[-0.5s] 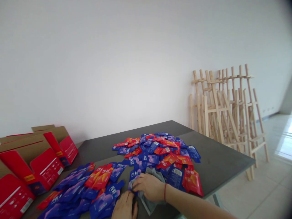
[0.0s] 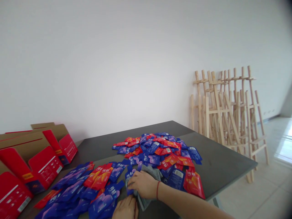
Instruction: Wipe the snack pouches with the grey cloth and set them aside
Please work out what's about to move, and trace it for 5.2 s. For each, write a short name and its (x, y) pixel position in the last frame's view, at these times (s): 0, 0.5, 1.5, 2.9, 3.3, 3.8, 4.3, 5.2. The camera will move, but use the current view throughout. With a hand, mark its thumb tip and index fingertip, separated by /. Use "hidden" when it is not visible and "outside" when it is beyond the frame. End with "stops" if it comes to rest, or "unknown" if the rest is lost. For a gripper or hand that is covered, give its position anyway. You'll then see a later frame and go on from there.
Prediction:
grey cloth: (148, 188) (151, 187) (153, 191) (152, 186) (150, 186) (151, 187) (152, 183) (153, 184)
blue snack pouch: (133, 181) (131, 181) (133, 188) (128, 180) (111, 172) (113, 172) stops
blue snack pouch: (135, 161) (135, 161) (135, 161) (135, 161) (135, 161) (134, 160) (133, 166) (139, 184)
right hand: (134, 191)/(129, 190) (140, 191)/(134, 186) (142, 209)/(133, 206) (144, 181)/(136, 173) (144, 183)/(136, 176) (143, 184)/(136, 180) (145, 178)/(139, 174) (145, 179)/(138, 177)

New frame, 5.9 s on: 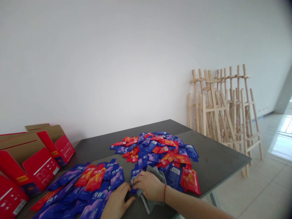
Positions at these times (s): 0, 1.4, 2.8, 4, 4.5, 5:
grey cloth: (150, 188) (148, 180) (156, 189) (151, 189) stops
blue snack pouch: (135, 181) (133, 181) (136, 189) (131, 185) stops
left hand: (132, 198)/(133, 194) (129, 193)/(131, 198) (135, 201)/(138, 188) (130, 201)/(128, 176) (132, 199)/(128, 173) (131, 201)/(130, 177)
right hand: (141, 192)/(133, 192) (135, 183)/(133, 184) (143, 193)/(136, 189) (139, 201)/(131, 202) (136, 194)/(130, 190) unknown

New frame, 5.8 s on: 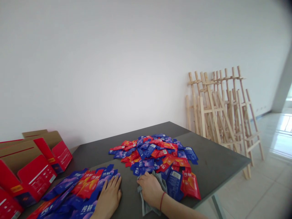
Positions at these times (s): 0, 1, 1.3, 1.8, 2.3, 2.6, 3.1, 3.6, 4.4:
grey cloth: (151, 194) (153, 191) (153, 189) (152, 193) (153, 198) (151, 198) (150, 199) (147, 193) (149, 188)
blue snack pouch: (111, 181) (113, 174) stops
blue snack pouch: (138, 168) (139, 172) (138, 179) (134, 197) (131, 196) (130, 195) (130, 196) (131, 197) (132, 197)
left hand: (118, 191)/(122, 178) (139, 179)/(142, 166) (131, 189)/(139, 179) (126, 191)/(133, 186) (130, 204)/(126, 181) (130, 209)/(126, 180) (130, 212)/(126, 179) (131, 216)/(126, 179) (131, 217)/(126, 181)
right hand: (141, 190)/(138, 187) (145, 180)/(139, 174) (148, 179)/(141, 171) (143, 187)/(136, 179) (145, 204)/(131, 199) (139, 204)/(128, 199) (140, 206)/(129, 210) (134, 202)/(129, 205) (136, 191)/(131, 187)

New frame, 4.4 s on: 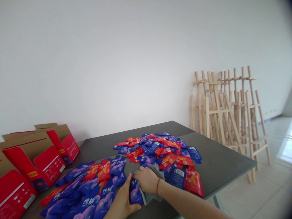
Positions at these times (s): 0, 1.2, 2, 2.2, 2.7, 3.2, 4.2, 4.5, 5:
grey cloth: (152, 182) (161, 195) (152, 183) (152, 189) (156, 192) (162, 196) (154, 189) (153, 191) (149, 181)
blue snack pouch: (136, 190) (137, 189) (136, 190) (137, 189) (136, 189) (137, 188) (130, 180) (134, 183) (134, 188)
left hand: (134, 208)/(130, 175) (134, 208)/(130, 175) (133, 207)/(130, 174) (134, 207)/(130, 173) (133, 207)/(131, 174) (133, 205)/(132, 175) (126, 182)/(128, 173) (134, 191)/(130, 179) (133, 194)/(128, 178)
right hand: (140, 184)/(135, 181) (154, 200)/(141, 206) (139, 183)/(136, 179) (140, 195)/(135, 193) (145, 195)/(135, 193) (153, 204)/(140, 203) (146, 187)/(136, 176) (143, 193)/(133, 185) (137, 182)/(134, 180)

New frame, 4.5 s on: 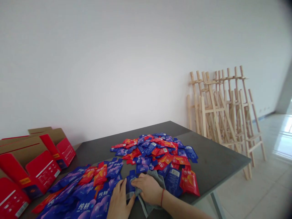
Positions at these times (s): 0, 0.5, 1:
grey cloth: (150, 193) (146, 183) (151, 193)
left hand: (131, 194)/(127, 182) (130, 197)/(125, 181) (129, 202)/(125, 182)
right hand: (140, 195)/(129, 188) (134, 185)/(131, 182) (142, 201)/(130, 206)

